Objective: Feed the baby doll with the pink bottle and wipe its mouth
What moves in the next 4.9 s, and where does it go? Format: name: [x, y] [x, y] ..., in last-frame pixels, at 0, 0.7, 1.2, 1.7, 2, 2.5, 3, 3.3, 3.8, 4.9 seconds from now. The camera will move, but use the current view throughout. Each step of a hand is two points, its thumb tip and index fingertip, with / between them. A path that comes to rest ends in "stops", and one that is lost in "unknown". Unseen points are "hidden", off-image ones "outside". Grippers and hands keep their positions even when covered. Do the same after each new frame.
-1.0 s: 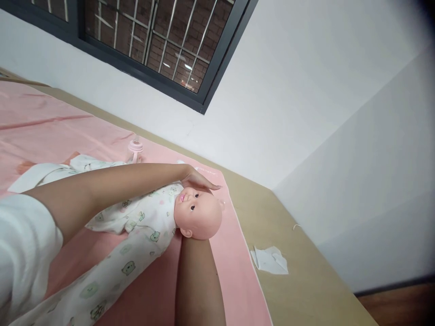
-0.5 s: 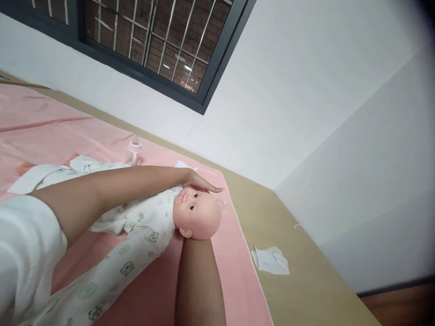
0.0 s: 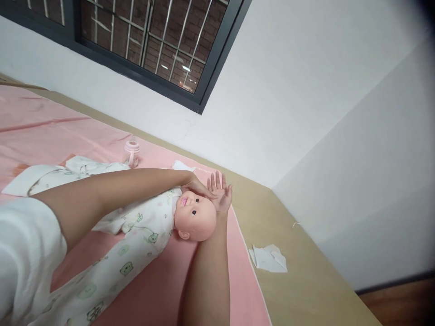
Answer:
white folded tissue: [182, 167] hidden hidden [206, 168] [214, 167] [181, 171] [160, 157] [149, 163] [164, 201] [170, 207]
left hand: [219, 205]/[216, 210] [202, 173]/[191, 176] unknown
right hand: [230, 182]/[221, 176] [243, 189]/[238, 181] [243, 189]/[238, 181] [229, 174]/[231, 167] [220, 166]/[223, 157] [196, 161]/[199, 145] [187, 157]/[195, 141] [195, 159]/[203, 144] [207, 180]/[207, 176] unknown

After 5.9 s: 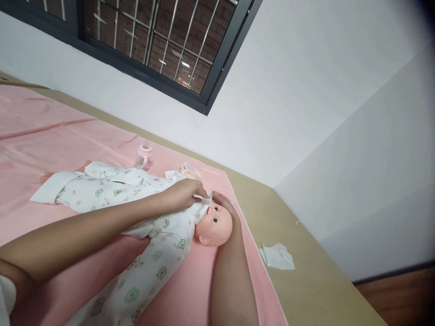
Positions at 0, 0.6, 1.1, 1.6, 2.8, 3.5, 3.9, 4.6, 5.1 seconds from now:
white folded tissue: [200, 208] [201, 208] [197, 220] [196, 220] [198, 212] [201, 209] [202, 212] [197, 183] [191, 178]
left hand: [200, 199]/[206, 203] [201, 201]/[204, 204] [198, 215]/[193, 210] [200, 210]/[194, 209] [198, 201]/[201, 204] [199, 201]/[205, 204] [201, 203]/[204, 208] [196, 179]/[201, 181] [186, 169]/[194, 174]
right hand: [212, 191]/[210, 193] [215, 190]/[212, 190] [215, 185]/[211, 185] [211, 192]/[212, 194] [213, 191]/[213, 195] [211, 194]/[213, 195] [213, 196]/[214, 193] [230, 180]/[228, 175] [199, 172]/[198, 171]

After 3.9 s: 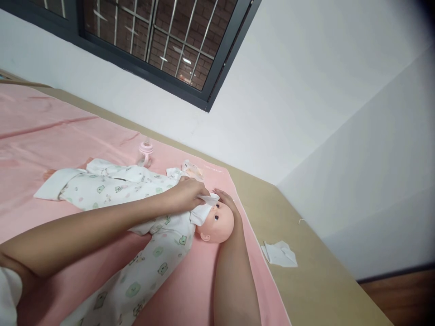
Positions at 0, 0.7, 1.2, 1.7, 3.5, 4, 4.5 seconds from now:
white folded tissue: [203, 209] [199, 180] [192, 175] [196, 179] [196, 170] stops
left hand: [203, 200]/[205, 205] [197, 176]/[203, 178] [186, 166]/[195, 171] [170, 150]/[182, 142] [143, 155]/[150, 142] [143, 157]/[149, 145] [148, 155]/[149, 144]
right hand: [215, 193]/[216, 190] [232, 177]/[230, 172] [200, 169]/[199, 167] [207, 167]/[207, 165] [226, 174]/[225, 171] unknown

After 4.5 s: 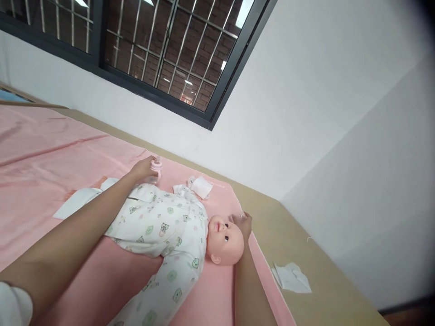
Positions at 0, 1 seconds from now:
pink baby bottle with handles: [155, 169] [208, 191]
left hand: [157, 174]/[157, 163] [211, 202]/[220, 169]
right hand: [233, 214]/[241, 211] [227, 185]/[229, 168]

